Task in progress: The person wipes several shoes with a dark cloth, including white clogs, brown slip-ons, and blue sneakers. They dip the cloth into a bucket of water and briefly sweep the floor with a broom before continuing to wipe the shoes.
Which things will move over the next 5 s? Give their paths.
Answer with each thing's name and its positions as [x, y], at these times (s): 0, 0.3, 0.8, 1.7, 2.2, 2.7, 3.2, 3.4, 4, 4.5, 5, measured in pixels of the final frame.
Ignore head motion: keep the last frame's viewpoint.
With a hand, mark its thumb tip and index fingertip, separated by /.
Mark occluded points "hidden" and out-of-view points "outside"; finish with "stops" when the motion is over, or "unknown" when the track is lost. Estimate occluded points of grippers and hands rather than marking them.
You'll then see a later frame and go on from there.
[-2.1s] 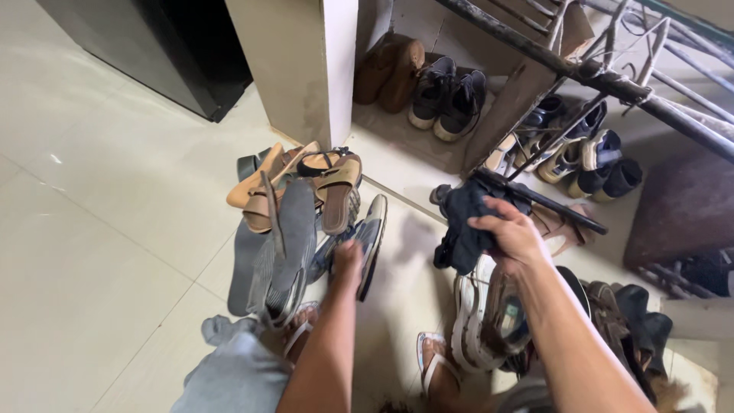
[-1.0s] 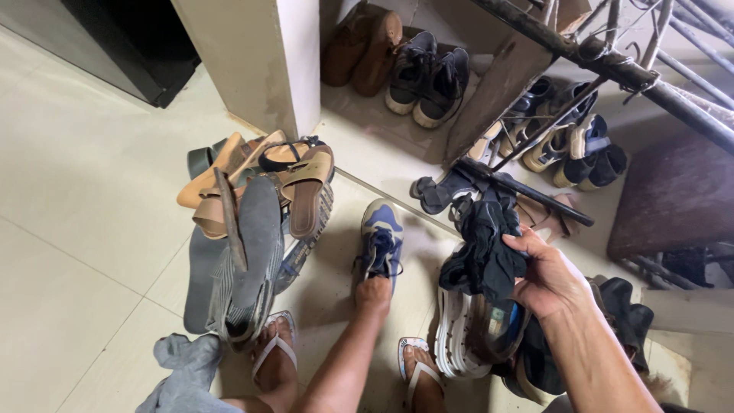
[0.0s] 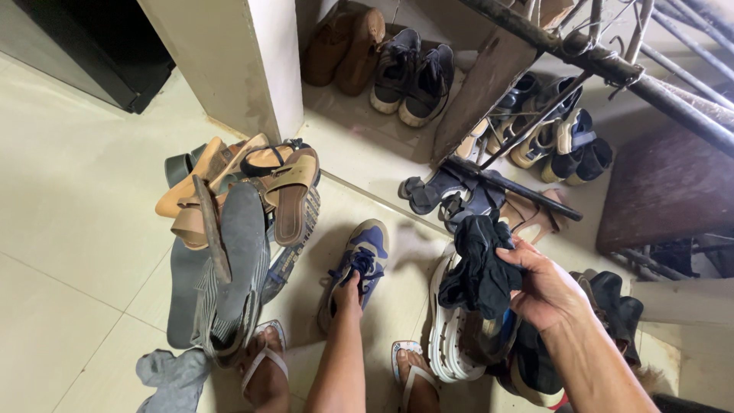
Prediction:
blue and grey sneaker: [357, 271] [356, 274] [355, 274] [363, 239] [386, 256] [415, 262] [441, 229] [442, 230] [363, 232] [351, 260] [381, 276]
dark cloth: [479, 266] [478, 269] [470, 270] [452, 290] [418, 294] [449, 296] [444, 315] [436, 333] [481, 332] [412, 234] [459, 204]
left hand: [358, 269]/[356, 274] [349, 276]/[344, 286] [345, 274]/[344, 279] [367, 247]/[361, 246] [386, 247]/[401, 240] [377, 320]/[380, 316] [399, 237]/[412, 236] [404, 228]/[421, 220] [376, 207]/[395, 213] [388, 215]/[400, 220] [427, 266]/[434, 273]
right hand: [502, 252]/[494, 231] [499, 254]/[492, 233] [488, 258]/[484, 239] [446, 258]/[438, 248] [415, 249]/[420, 237] [439, 252]/[443, 254] [456, 275]/[454, 252] [450, 299]/[436, 268] [486, 293]/[478, 261] [419, 274]/[442, 218] [476, 228]/[487, 191]

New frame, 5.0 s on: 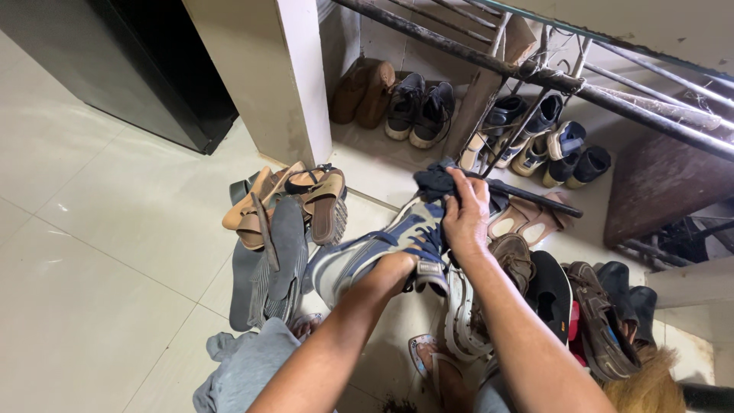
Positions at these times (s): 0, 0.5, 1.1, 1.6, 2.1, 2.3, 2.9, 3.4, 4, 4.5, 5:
blue and grey sneaker: [388, 243] [389, 238] [395, 223] [392, 216] [380, 211] [395, 214] [394, 224] [383, 233] [377, 234] [369, 235] [364, 242]
dark cloth: [436, 181] [441, 186] [445, 192] [456, 197] [446, 201] [428, 209] [422, 217] [460, 195] [463, 197] [461, 213] [399, 229]
left hand: [422, 234]/[427, 237] [408, 217]/[412, 225] [383, 197]/[408, 202] [369, 191]/[398, 193] [354, 192]/[386, 193] [369, 189]/[402, 194] [386, 194]/[413, 201] [415, 230]/[415, 226] [419, 244]/[418, 214] [411, 236]/[406, 216] [411, 246]/[407, 226]
right hand: [451, 198]/[453, 169] [437, 199]/[449, 177] [433, 201]/[449, 182] [441, 201]/[453, 184] [437, 211]/[441, 192] [421, 218]/[433, 198] [424, 223]/[428, 199] [455, 208]/[462, 187] [471, 210]/[462, 192] [468, 230]/[458, 211] [420, 242]/[408, 234]

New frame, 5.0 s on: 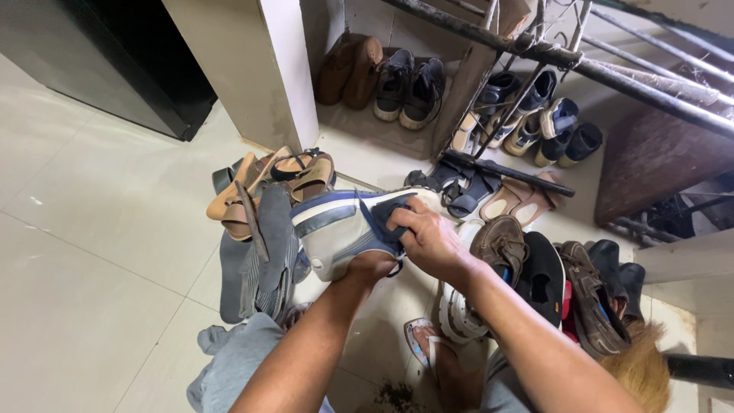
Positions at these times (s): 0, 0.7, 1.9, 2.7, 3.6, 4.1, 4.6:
blue and grey sneaker: [356, 229] [377, 191] [372, 180] [400, 200] [376, 217] [362, 240] [403, 240]
dark cloth: [392, 216] [431, 195] [437, 188] [406, 205] [400, 222] [383, 232] [433, 190]
left hand: [405, 232]/[400, 211] [360, 176]/[386, 177] [346, 173]/[376, 168] [380, 183]/[401, 184] [405, 248]/[397, 240] [362, 211]/[382, 216] [403, 228]/[420, 234]
right hand: [414, 229]/[402, 221] [437, 206]/[435, 188] [432, 208]/[433, 192] [404, 220]/[408, 201] [387, 207]/[390, 201] [391, 247]/[390, 224] [427, 206]/[435, 184]

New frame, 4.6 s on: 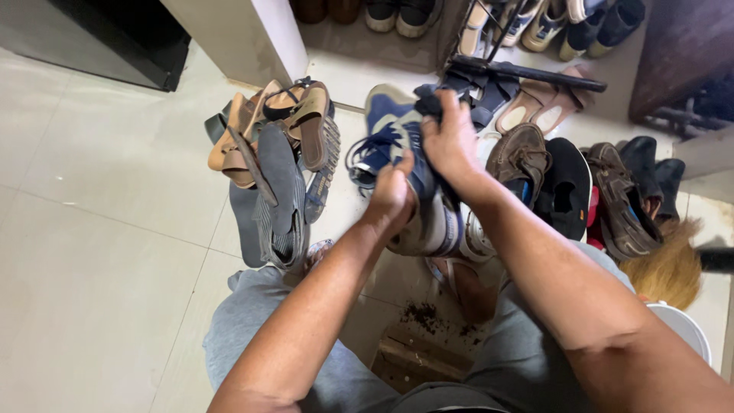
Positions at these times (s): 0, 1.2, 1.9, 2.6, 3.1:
blue and grey sneaker: [404, 166] [353, 149] [346, 129] [353, 131] [405, 169]
dark cloth: [431, 103] [391, 158] [376, 165] [390, 150] [426, 93]
left hand: [403, 153]/[422, 158] [363, 132]/[388, 140] [333, 113]/[352, 111] [348, 117]/[366, 115] [387, 136]/[409, 139]
right hand: [426, 124]/[434, 96] [393, 173]/[398, 145] [385, 188]/[376, 161] [391, 169]/[382, 144] [419, 117]/[421, 89]

